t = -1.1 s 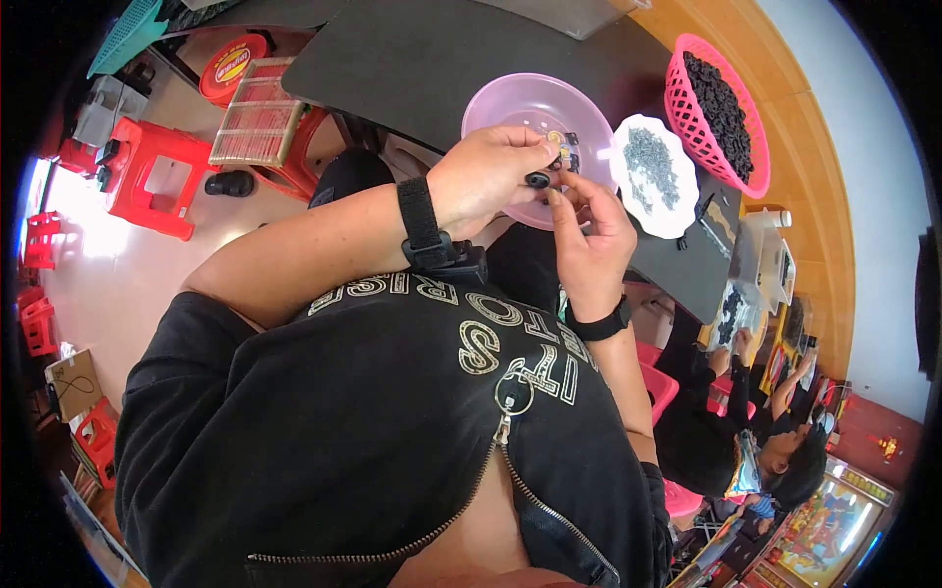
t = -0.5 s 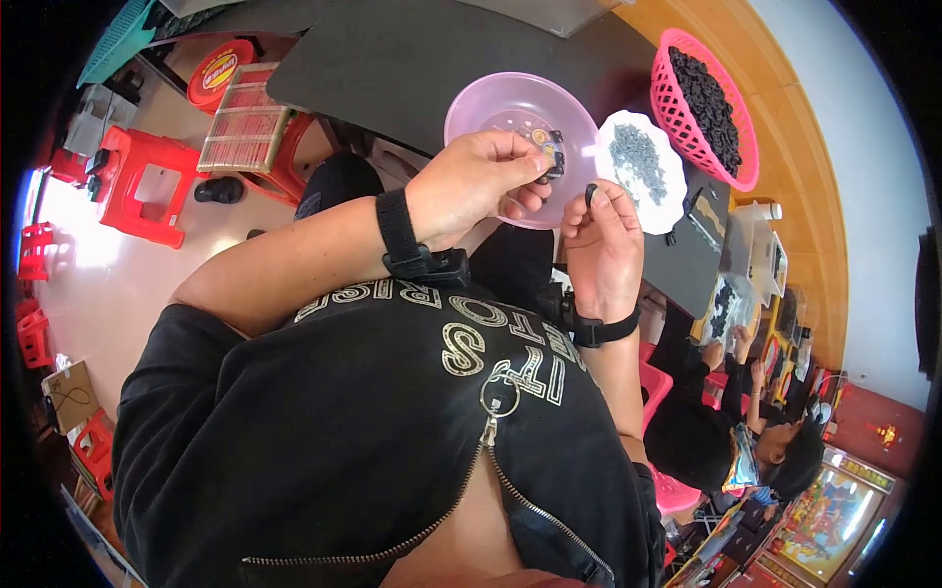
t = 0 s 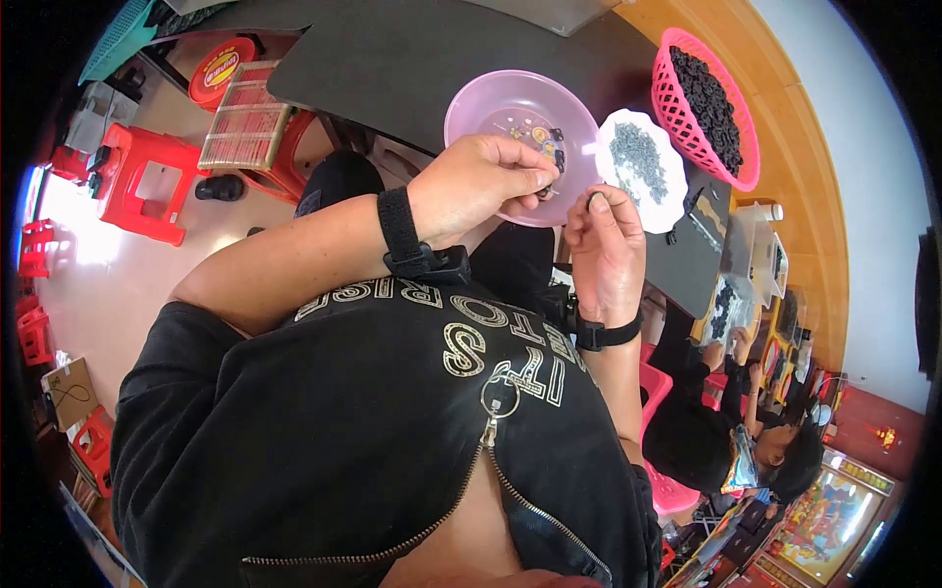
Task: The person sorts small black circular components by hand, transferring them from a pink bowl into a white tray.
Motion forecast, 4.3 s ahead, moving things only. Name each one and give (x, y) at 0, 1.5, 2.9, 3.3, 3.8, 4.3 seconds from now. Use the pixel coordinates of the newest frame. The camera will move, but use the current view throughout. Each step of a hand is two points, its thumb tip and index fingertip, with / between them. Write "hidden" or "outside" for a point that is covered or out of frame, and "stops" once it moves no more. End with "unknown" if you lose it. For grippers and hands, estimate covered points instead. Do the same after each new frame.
small black plastic component: (593, 198) (580, 200) (576, 215) (569, 219) (557, 222) (554, 202)
tiny gray metal insert: hidden (553, 198) (559, 206) (555, 220) (548, 221) hidden
left hand: (544, 173)/(555, 175) (551, 204)/(563, 190) (554, 202)/(554, 198) (550, 219)/(554, 215) (546, 224)/(551, 214) (543, 209)/(551, 189)
right hand: (602, 198)/(595, 191) (581, 206)/(581, 188) (589, 211)/(588, 194) (582, 215)/(578, 200) (569, 216)/(568, 205) (552, 220)/(561, 189)

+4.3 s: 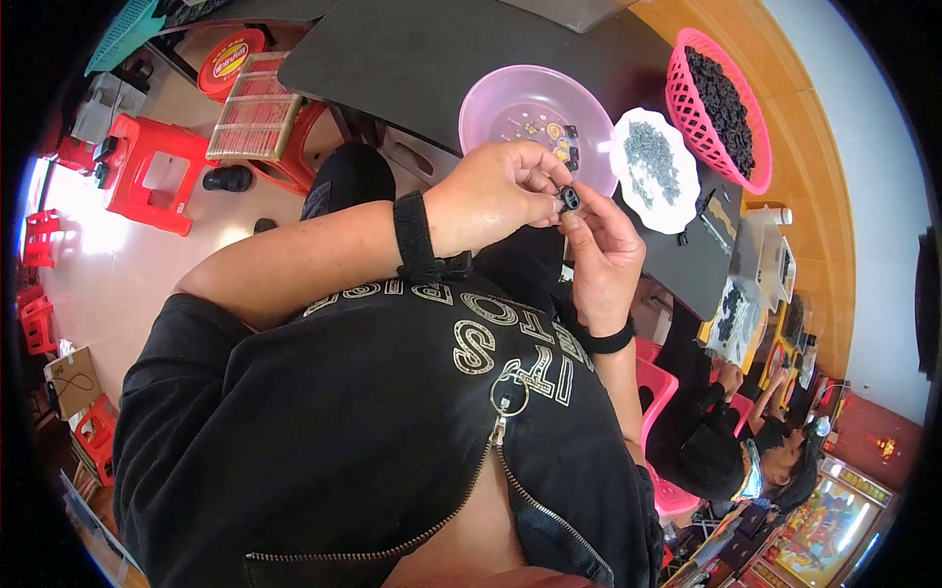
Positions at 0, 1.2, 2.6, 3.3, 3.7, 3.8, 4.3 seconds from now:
small black plastic component: (568, 198) (565, 212) (559, 226) hidden hidden hidden hidden
left hand: (557, 205)/(565, 186) (566, 196)/(560, 205) (548, 171)/(552, 182) (597, 518)/(638, 549) (588, 548)/(622, 579) (587, 540)/(614, 570) (585, 447)/(621, 489)
right hand: (566, 217)/(575, 186) (548, 220)/(571, 190) (560, 231)/(569, 213) (694, 233)/(697, 222) (695, 242)/(699, 235) (694, 243)/(697, 235) (691, 228)/(694, 218)

